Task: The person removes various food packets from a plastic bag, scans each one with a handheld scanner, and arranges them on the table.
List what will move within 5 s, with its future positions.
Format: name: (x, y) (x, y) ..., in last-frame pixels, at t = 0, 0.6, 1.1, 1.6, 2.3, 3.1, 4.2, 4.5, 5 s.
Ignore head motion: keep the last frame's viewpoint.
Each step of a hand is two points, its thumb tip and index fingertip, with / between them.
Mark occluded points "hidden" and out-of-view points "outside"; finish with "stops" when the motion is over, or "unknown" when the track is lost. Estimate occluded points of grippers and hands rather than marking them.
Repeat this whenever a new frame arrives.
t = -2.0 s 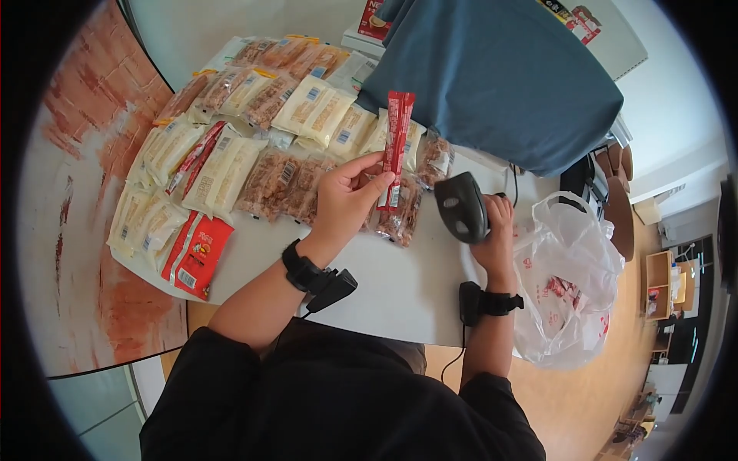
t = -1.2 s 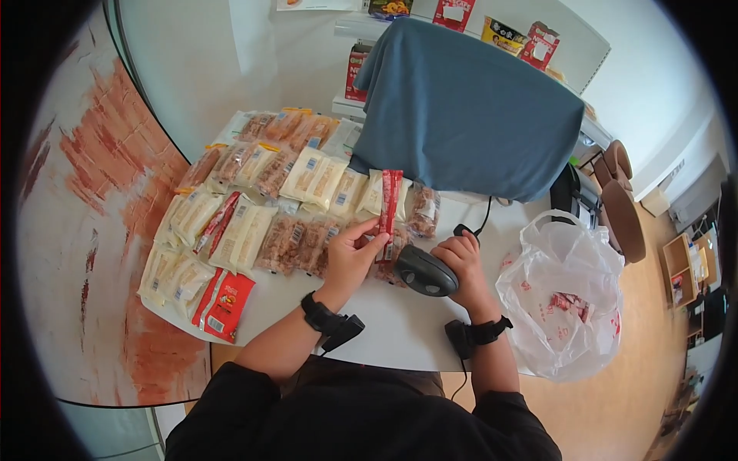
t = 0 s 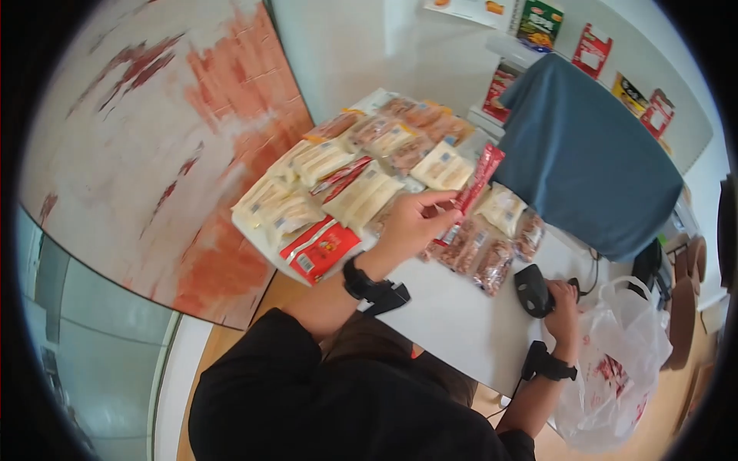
red stick packet: (470, 194) (347, 176) stops
red stick packet: hidden hidden hidden hidden (623, 319) (493, 207) (502, 220) stops
left hand: (453, 215)/(456, 195) (336, 174)/(336, 164) (475, 233)/(480, 227) (465, 223)/(470, 218) (484, 244)/(491, 240) (484, 235)/(490, 228) (485, 250)/(490, 240) stops
right hand: (554, 306)/(544, 281) (555, 306)/(545, 282) (583, 310)/(581, 277) (629, 369)/(635, 353) (642, 327)/(644, 317) (557, 304)/(550, 276) (531, 283)/(535, 272) unknown

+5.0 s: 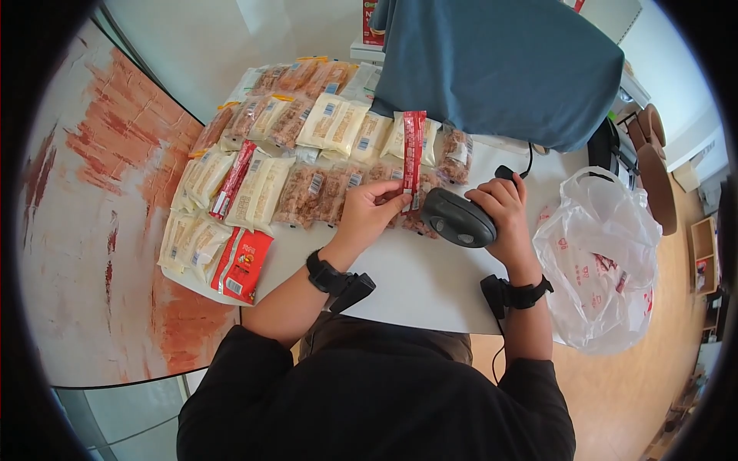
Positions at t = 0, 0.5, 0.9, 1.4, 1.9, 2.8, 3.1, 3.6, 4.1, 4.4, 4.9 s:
black handheld barcode scanner: (466, 216) (490, 212) (490, 231) (492, 234) (489, 219) stops
red stick packet: (413, 160) (398, 149) (355, 156) (234, 177) stops
red stick packet: hidden hidden hidden hidden hidden hidden hidden hidden (596, 261) (449, 222) (390, 143)
left hand: (408, 198)/(410, 185) (398, 187)/(400, 174) (341, 187)/(347, 176) (218, 195)/(218, 183) (346, 168)/(350, 157) (385, 178)/(391, 170) (388, 181)/(395, 176) (388, 181)/(394, 177) (414, 207)/(421, 202) (429, 225)/(439, 205) (375, 165)/(386, 163)
right hand: (474, 212)/(472, 198) (501, 215)/(494, 200) (517, 235)/(496, 213) (515, 237)/(498, 214) (524, 227)/(510, 201) (603, 253)/(601, 246) (628, 264)/(626, 255) (616, 246)/(621, 242) (615, 271)/(609, 267) (488, 218)/(480, 214) (515, 227)/(491, 195)

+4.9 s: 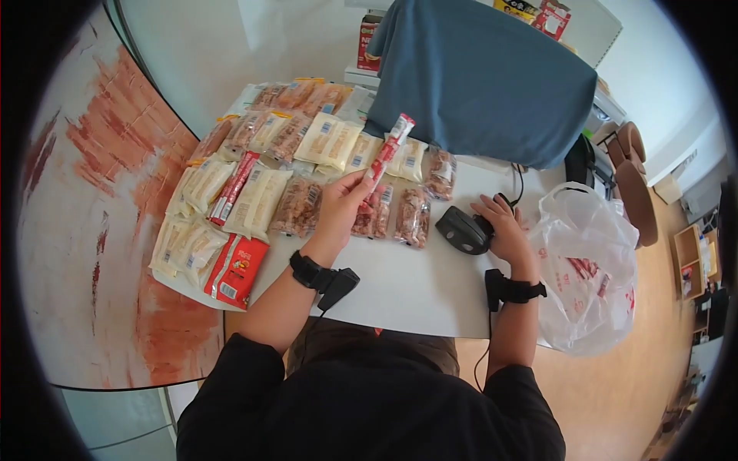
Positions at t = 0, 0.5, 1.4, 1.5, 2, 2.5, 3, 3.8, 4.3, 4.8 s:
black handheld barcode scanner: (473, 229) (468, 226) (473, 206) (473, 206) (474, 205) (467, 220) stops
red stick packet: (385, 157) (391, 165) (406, 180) (409, 179) (409, 182) (374, 167) (218, 175) (227, 184) stops
red stick packet: hidden hidden hidden hidden hidden hidden hidden hidden (568, 271) (471, 248)
left hand: (370, 177)/(379, 176) (372, 183)/(373, 168) (386, 195)/(386, 178) (387, 195)/(387, 178) (387, 197)/(387, 179) (351, 182)/(354, 170) (212, 187)/(213, 177) (359, 197)/(367, 188) (359, 198)/(367, 189) (429, 233)/(438, 227)
right hand: (496, 237)/(474, 208) (489, 234)/(470, 212) (479, 209)/(484, 192) (478, 208)/(484, 192) (479, 209)/(482, 191) (491, 232)/(473, 202) (494, 234)/(472, 215) (567, 271)/(564, 259) (578, 279)/(576, 271) (504, 249)/(491, 243)

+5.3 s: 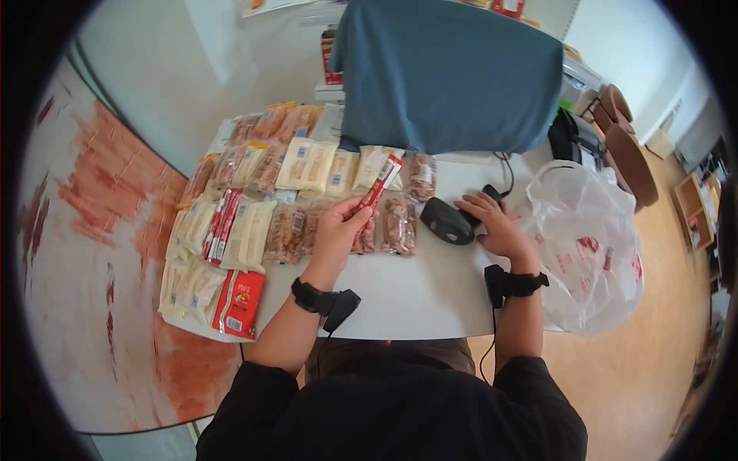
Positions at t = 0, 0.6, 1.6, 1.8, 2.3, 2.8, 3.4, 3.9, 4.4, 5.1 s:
black handheld barcode scanner: (455, 219) (450, 212) (446, 212) (447, 210) (457, 217) (465, 217) (466, 215) (463, 216) (465, 218) (475, 216)
red stick packet: (378, 188) (383, 200) (384, 204) (385, 205) (380, 205) (222, 216) stops
left hand: (370, 209)/(373, 198) (376, 217)/(374, 203) (378, 219)/(375, 204) (377, 219)/(375, 204) (369, 220)/(370, 204) (218, 230)/(216, 215) (256, 229)/(248, 212) (491, 405)/(502, 396) (448, 360)/(432, 354) (337, 204)/(339, 189)
right hand: (483, 230)/(462, 210) (456, 216)/(455, 199) (453, 216)/(452, 199) (454, 215)/(453, 198) (478, 223)/(460, 200) (487, 223)/(471, 206) (483, 222)/(470, 204) (488, 222)/(469, 205) (493, 225)/(472, 204) (616, 275)/(614, 264)

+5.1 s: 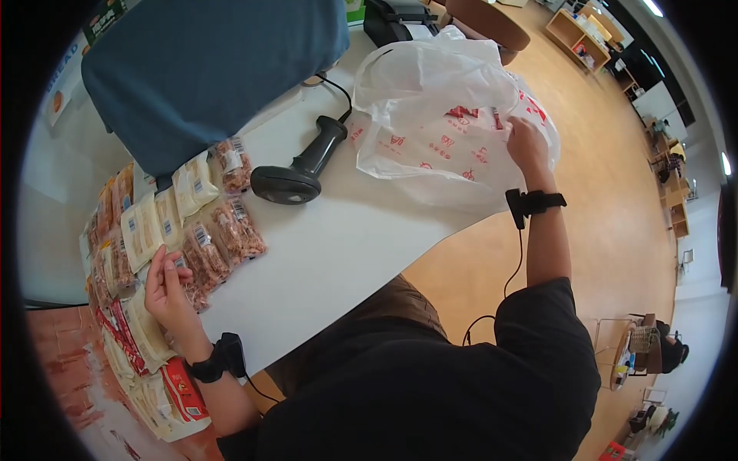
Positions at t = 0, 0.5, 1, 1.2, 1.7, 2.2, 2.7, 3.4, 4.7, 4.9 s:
black handheld barcode scanner: (301, 169) (301, 169) (301, 169) (301, 169) (289, 178) (278, 175) (268, 183) (274, 177) (288, 183) (294, 174)
red stick packet: (497, 118) (483, 118) (456, 120) (282, 218) (181, 224) (194, 226) (205, 228) (199, 229) (161, 232) (155, 233)
left hand: (166, 262)/(161, 246) (166, 264)/(163, 248) (175, 266)/(173, 250) (204, 269)/(201, 247) (191, 261)/(188, 240) (199, 260)/(189, 236) (203, 259)/(194, 238) (197, 260)/(188, 238) (168, 260)/(159, 242) (163, 261)/(154, 244)
right hand: (515, 131)/(505, 121) (490, 112)/(491, 103) (454, 133)/(450, 117) (279, 244)/(278, 225) (320, 158)/(290, 144) (291, 182)/(272, 168) (279, 188)/(262, 173) (289, 179)/(269, 167) (298, 135)/(280, 133) (313, 154)/(289, 151)

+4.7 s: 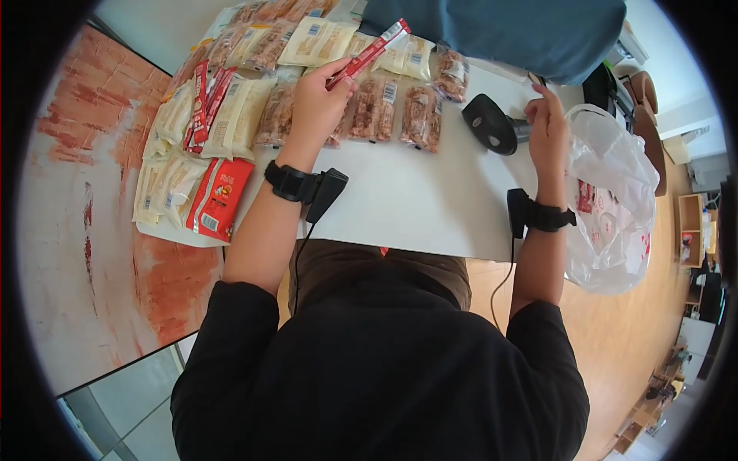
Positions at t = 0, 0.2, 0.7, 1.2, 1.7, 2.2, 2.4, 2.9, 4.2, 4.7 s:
black handheld barcode scanner: (500, 127) (498, 125) (498, 126) (498, 126) (498, 129) (504, 127) (504, 127) (504, 127) (493, 124) (480, 120)
red stick packet: (368, 54) (364, 50) (194, 86) (200, 95) stops
red stick packet: hidden hidden hidden hidden hidden hidden (589, 191) (612, 205) (389, 70) (409, 94)
left hand: (348, 78)/(351, 59) (345, 75)/(347, 56) (179, 112)/(178, 93) (186, 117)/(182, 97) (355, 89)/(361, 81) (342, 80)/(351, 71) (339, 78)/(346, 67) (343, 82)/(354, 70) (372, 96)/(380, 77) (389, 115)/(395, 92)
right hand: (542, 108)/(530, 94) (526, 128)/(512, 108) (523, 131)/(507, 113) (521, 130)/(506, 113) (520, 132)/(507, 118) (593, 172)/(591, 172) (589, 194)/(588, 198) (628, 210)/(627, 203) (515, 141)/(500, 114) (492, 121)/(491, 104)

